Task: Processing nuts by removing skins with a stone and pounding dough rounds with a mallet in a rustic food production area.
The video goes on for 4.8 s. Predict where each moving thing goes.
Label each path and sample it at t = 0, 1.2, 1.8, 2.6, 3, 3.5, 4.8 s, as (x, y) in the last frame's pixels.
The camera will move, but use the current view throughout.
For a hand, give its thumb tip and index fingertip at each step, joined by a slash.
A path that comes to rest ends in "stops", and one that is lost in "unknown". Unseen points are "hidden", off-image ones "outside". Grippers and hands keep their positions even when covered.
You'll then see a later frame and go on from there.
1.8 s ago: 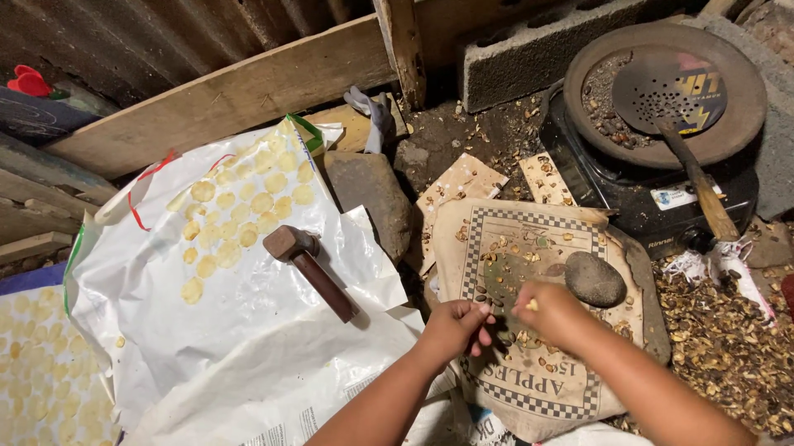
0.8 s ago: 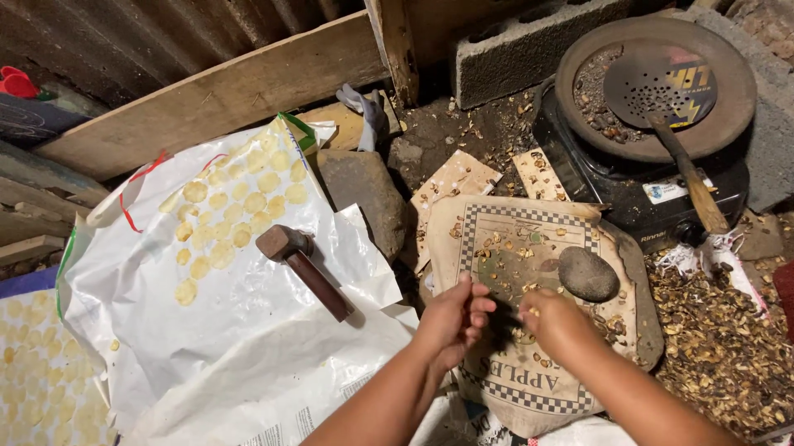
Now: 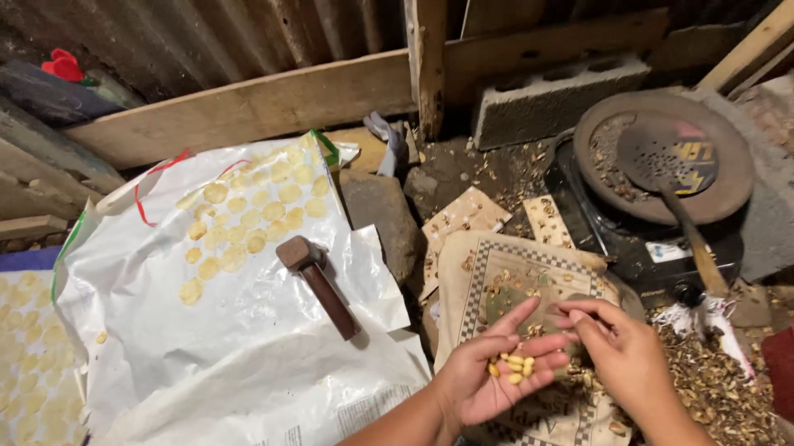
short-handled mallet: (311, 275) (331, 260) (306, 220) (326, 183) (320, 198) (312, 218) (299, 191)
left hand: (513, 341)/(538, 302) (279, 245)/(278, 240) (293, 228)/(290, 226) (307, 227)/(306, 225) (278, 249)/(278, 243) (284, 247)/(283, 245) (287, 242)/(286, 232)
right hand: (578, 324)/(562, 309) (335, 278)/(355, 269) (317, 224)/(343, 223) (327, 207)/(347, 211) (322, 213)/(348, 214) (319, 229)/(341, 230) (303, 218)/(320, 210)

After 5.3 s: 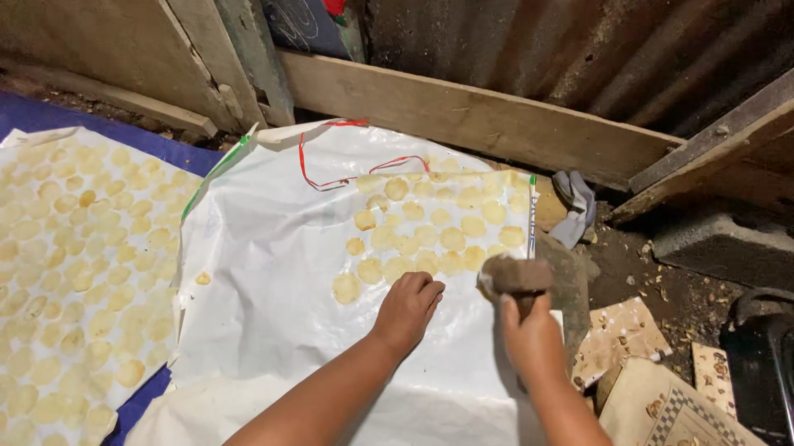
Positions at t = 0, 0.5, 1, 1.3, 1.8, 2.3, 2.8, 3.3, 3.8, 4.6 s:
short-handled mallet: (521, 292) (506, 283) (478, 300) (488, 295) (526, 297) (488, 308) (485, 289) (458, 302) (494, 278) (452, 297)
left hand: (439, 303)/(442, 292) (451, 295)/(450, 292) (420, 302)/(423, 292) (418, 307)/(424, 292) (447, 293)/(450, 271) (423, 309)/(425, 300) (431, 297)/(435, 288) (396, 298)/(401, 289) (430, 298)/(433, 275) (375, 285)/(342, 255)
right hand: (507, 308)/(530, 312) (498, 298)/(514, 305) (475, 312)/(494, 312) (478, 309)/(501, 310) (500, 315)/(510, 317) (485, 316)/(504, 316) (478, 304)/(494, 311) (454, 311)/(474, 310) (484, 293)/(496, 298) (448, 311)/(471, 307)

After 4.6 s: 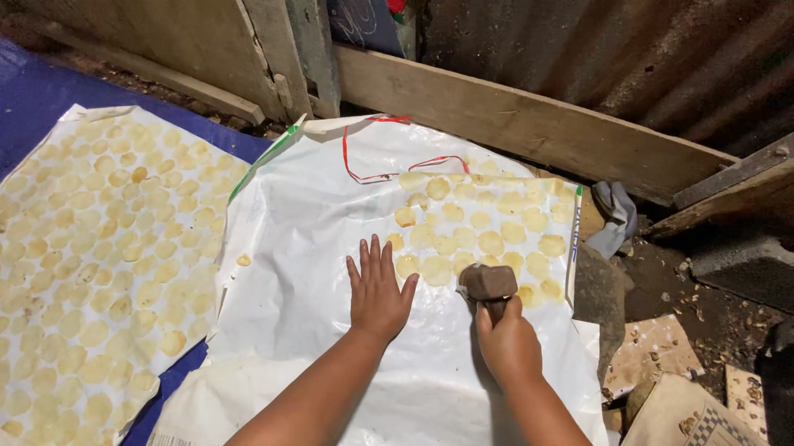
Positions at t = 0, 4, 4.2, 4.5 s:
short-handled mallet: (491, 297) (548, 342) stops
right hand: (487, 310)/(510, 309) outside outside outside

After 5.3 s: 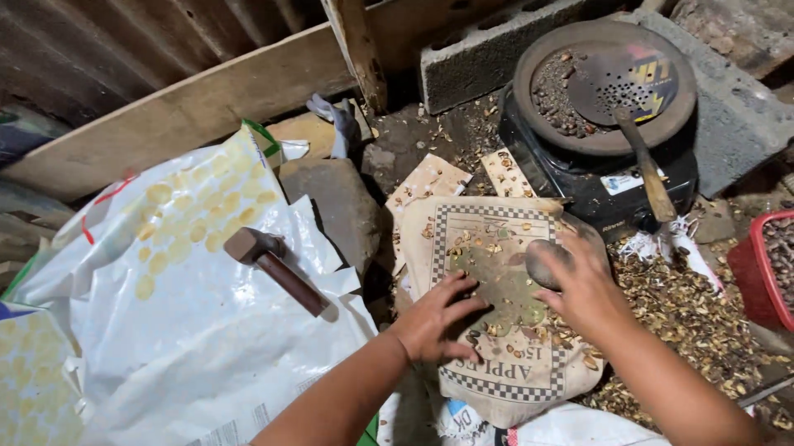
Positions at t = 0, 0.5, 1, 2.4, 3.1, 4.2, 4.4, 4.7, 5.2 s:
rounded grey stone: (550, 264) (559, 290) (521, 294) (518, 292) (508, 288) (503, 267) (496, 266) (516, 291) (509, 278)
left hand: (476, 363)/(487, 301) (503, 305)/(496, 293) (473, 307)/(476, 295) (481, 290)/(480, 281) (463, 295)/(461, 276) (469, 288)/(469, 274) (473, 286)/(470, 278) (479, 284)/(472, 277) (460, 294)/(464, 279)
right hand: (538, 287)/(530, 244) (549, 294)/(555, 261) (514, 302)/(514, 268) (509, 303)/(511, 268) (495, 300)/(492, 266) (504, 275)/(503, 248) (490, 277)/(491, 253) (514, 302)/(509, 269) (503, 283)/(513, 256)

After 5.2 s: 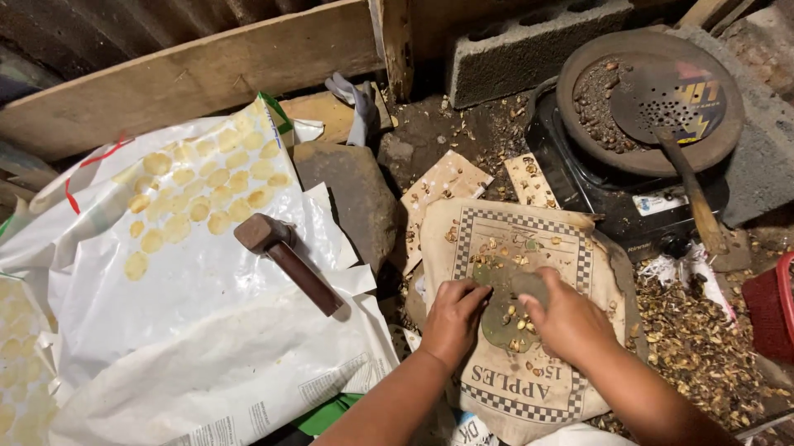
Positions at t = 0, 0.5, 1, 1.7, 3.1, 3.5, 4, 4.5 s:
rounded grey stone: (533, 291) (539, 301) (530, 284) (509, 288) (509, 270) (510, 268) (512, 280) (486, 273)
left hand: (483, 304)/(488, 289) (504, 294)/(499, 289) (483, 302)/(493, 281) (472, 315)/(477, 301) (480, 282)/(472, 277) (485, 305)/(460, 266) (484, 305)/(457, 264) (487, 305)/(447, 268)
right hand: (531, 298)/(541, 270) (533, 309)/(542, 277) (522, 289)/(543, 264) (503, 309)/(498, 273) (507, 281)/(518, 255) (505, 275)/(521, 242) (504, 299)/(504, 270) (478, 288)/(487, 257)

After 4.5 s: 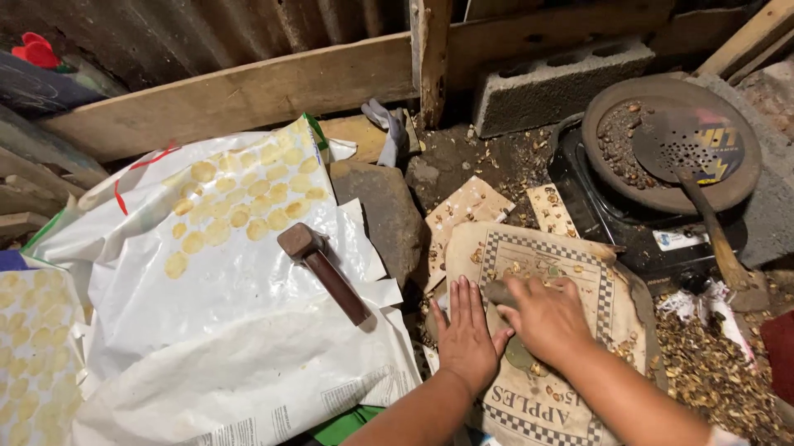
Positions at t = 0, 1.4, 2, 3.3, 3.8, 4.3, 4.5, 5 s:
rounded grey stone: (510, 295) (580, 286) stops
handful of peeled yellow nuts: (536, 335) (536, 335) hidden hidden (507, 327) (491, 320) (495, 323) (519, 337)
left hand: (509, 326)/(471, 287) (497, 306)/(499, 293) (525, 347)/(529, 339) (506, 326)/(508, 321) (506, 309)/(513, 312) (492, 298)/(497, 308) (499, 302)/(505, 313) (541, 345)/(543, 339)
right hand: (503, 308)/(512, 279) (569, 356)/(561, 341) (569, 355)/(568, 357) (560, 342)/(561, 333) (558, 346)/(555, 343) (537, 341)/(535, 328) (549, 337)/(548, 328) (544, 331)/(534, 345)

